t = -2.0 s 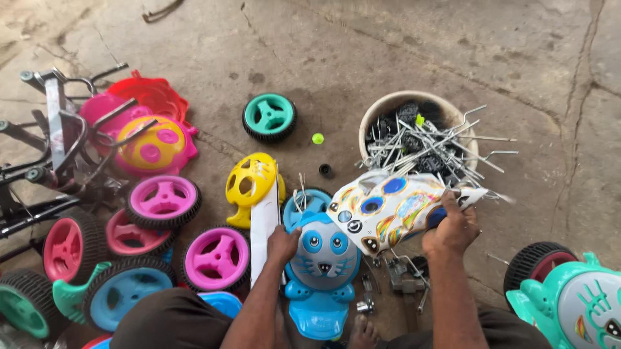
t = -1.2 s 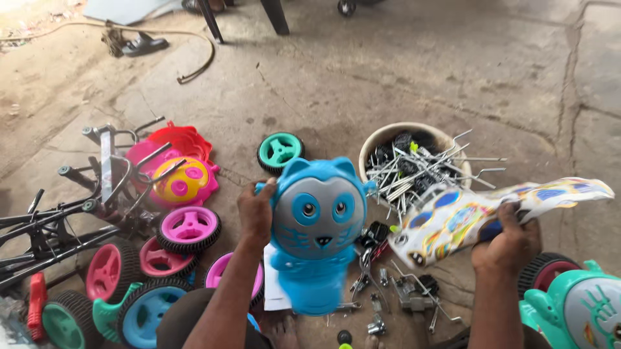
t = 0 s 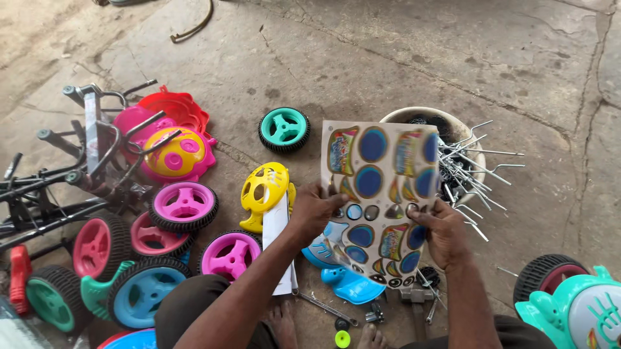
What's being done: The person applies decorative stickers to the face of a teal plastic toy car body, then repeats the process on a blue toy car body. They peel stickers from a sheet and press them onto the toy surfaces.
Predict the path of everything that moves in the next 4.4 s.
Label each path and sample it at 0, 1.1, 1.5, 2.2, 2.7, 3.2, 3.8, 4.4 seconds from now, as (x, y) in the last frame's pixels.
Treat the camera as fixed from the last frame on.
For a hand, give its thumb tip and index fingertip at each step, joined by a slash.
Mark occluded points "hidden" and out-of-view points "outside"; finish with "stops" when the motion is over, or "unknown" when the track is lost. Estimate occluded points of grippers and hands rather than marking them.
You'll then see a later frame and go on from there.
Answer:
sticker sheet: (378, 199) (365, 217) (369, 214) (368, 215) (363, 222) (354, 207) (349, 206) (353, 217)
left hand: (348, 195)/(344, 196) (326, 199)/(322, 193) (326, 209)/(323, 201) (328, 206)/(327, 202) (346, 217)/(343, 213) (352, 212)/(352, 203) (358, 218)/(359, 215) (334, 199)/(337, 197)
right hand: (414, 213)/(415, 201) (390, 217)/(399, 202) (394, 219)/(404, 203) (400, 218)/(408, 206) (394, 216)/(399, 198) (360, 223)/(367, 208) (367, 220)/(366, 217) (402, 211)/(408, 214)

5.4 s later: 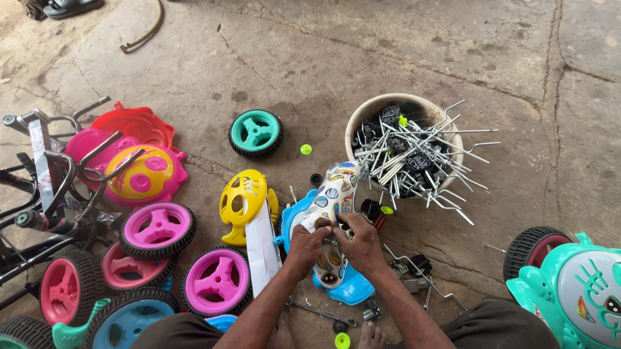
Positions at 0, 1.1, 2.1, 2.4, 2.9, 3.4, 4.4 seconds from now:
left hand: (333, 225)/(336, 225) (323, 220)/(325, 219) (316, 219)/(321, 210) (319, 218)/(320, 211) (330, 222)/(330, 213) (321, 221)/(324, 204) (327, 222)/(328, 209)
right hand: (337, 230)/(341, 214) (333, 234)/(331, 224) (340, 228)/(340, 217) (335, 233)/(336, 220) (337, 230)/(339, 216) (353, 215)/(356, 199) (342, 221)/(344, 210)

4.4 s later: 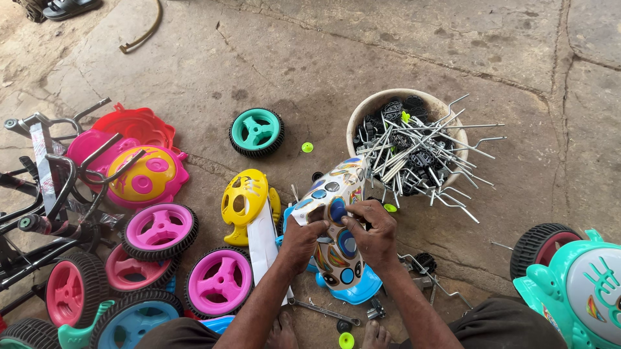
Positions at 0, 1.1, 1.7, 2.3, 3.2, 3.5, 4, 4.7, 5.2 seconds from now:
sticker sheet: (335, 218) (331, 220) (330, 218) (328, 218) (285, 207) (209, 258) (230, 245) stops
small round blue sticker: hidden hidden hidden hidden (355, 206) (353, 209) (325, 225) (327, 219) (311, 214)
left hand: (328, 222)/(329, 208) (334, 223)/(335, 216) (330, 218)/(331, 209) (332, 222)/(332, 211) (272, 196)/(264, 195) (195, 216)/(158, 210) (323, 220)/(312, 198) (323, 221)/(320, 192) (286, 214)/(278, 197)
right hand: (343, 221)/(346, 210) (341, 225)/(343, 216) (338, 228)/(339, 215) (340, 225)/(339, 220) (365, 206)/(359, 206) (361, 209)/(358, 208) (332, 229)/(333, 222) (331, 218)/(328, 217) (307, 210)/(308, 204)

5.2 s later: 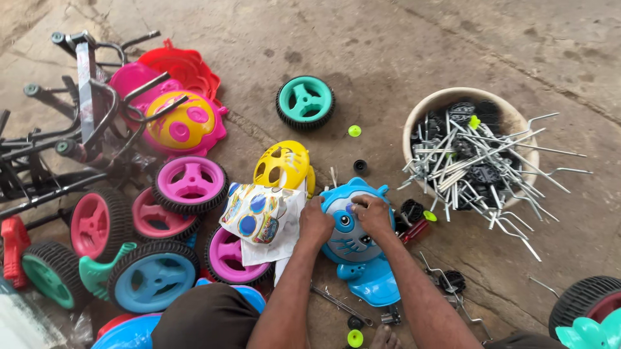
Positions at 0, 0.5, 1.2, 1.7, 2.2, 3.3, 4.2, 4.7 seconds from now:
blue cat-face toy body: (358, 242) (358, 242) (358, 242) (359, 238) (362, 236) (396, 298) stops
sticker sheet: (260, 217) (260, 217) (260, 217) (260, 217) (260, 217) (260, 225) (284, 218) (382, 223)
small round blue sticker: (350, 207) (348, 202) (349, 204) (347, 197) hidden (354, 221) (354, 221) hidden
left hand: (331, 204)/(325, 183) (340, 204)/(319, 184) (338, 208)/(319, 189) (354, 191)/(315, 183) (367, 195)/(323, 176) (274, 235)/(267, 237) (290, 195)/(286, 187) (358, 252)/(366, 242)
right hand: (348, 203)/(349, 196) (347, 198)/(351, 191) (353, 204)/(370, 194) (364, 206)/(374, 196) (369, 206)/(376, 193) (446, 259)/(447, 242) (442, 245)/(443, 231) (445, 261)/(485, 209)

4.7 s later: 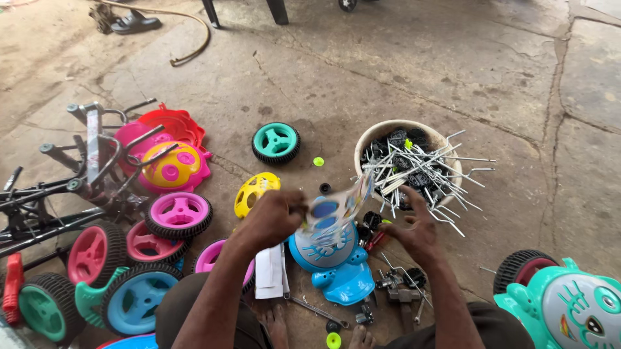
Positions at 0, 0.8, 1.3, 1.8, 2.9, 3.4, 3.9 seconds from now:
sticker sheet: (335, 213) (320, 250) (326, 211) (284, 206) (327, 241) (319, 238) (314, 219)
left hand: (303, 213)/(310, 209) (280, 184)/(282, 172) (308, 202)/(310, 196) (273, 187)/(270, 180) (329, 210)/(327, 198) (331, 214)/(332, 204) (300, 198)/(299, 194)
right hand: (379, 228)/(402, 187) (339, 217)/(334, 212) (368, 200)/(366, 193) (387, 203)/(385, 201) (332, 220)/(337, 207) (339, 217)/(335, 215) (353, 208)/(345, 209)

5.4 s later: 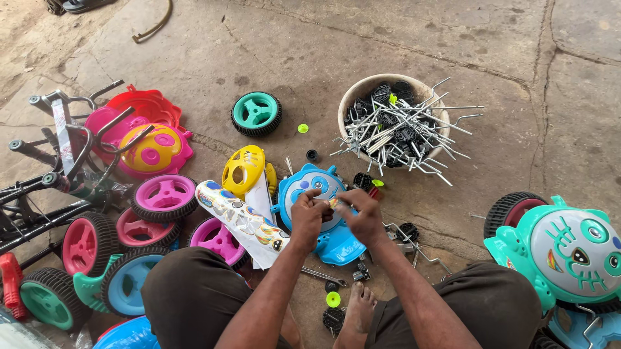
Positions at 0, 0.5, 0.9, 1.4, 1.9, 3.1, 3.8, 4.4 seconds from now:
blue cat-face toy body: (321, 213) (321, 213) (321, 213) (321, 213) (319, 201) (317, 302) (287, 298) (277, 308)
small round blue sticker: (305, 184) (305, 184) (305, 184) (305, 184) (305, 184) (318, 192) (295, 193) (294, 196)
small multicolored leaf-shaped sticker: (334, 203) (342, 212) (343, 210) (344, 211) (339, 203) (353, 329) (306, 305) (306, 302)
left hand: (331, 194)/(326, 181) (343, 206)/(342, 184) (343, 204)/(339, 184) (325, 234)/(319, 236) (317, 203)/(299, 199) (270, 326)/(277, 278) (281, 318)/(250, 276) (282, 331)/(257, 299)
right hand: (336, 205)/(337, 194) (342, 200)/(337, 203) (344, 200)/(340, 202) (346, 203)/(344, 205) (341, 197)/(339, 199) (378, 331)/(365, 323) (325, 306)/(312, 300) (326, 307)/(318, 296)

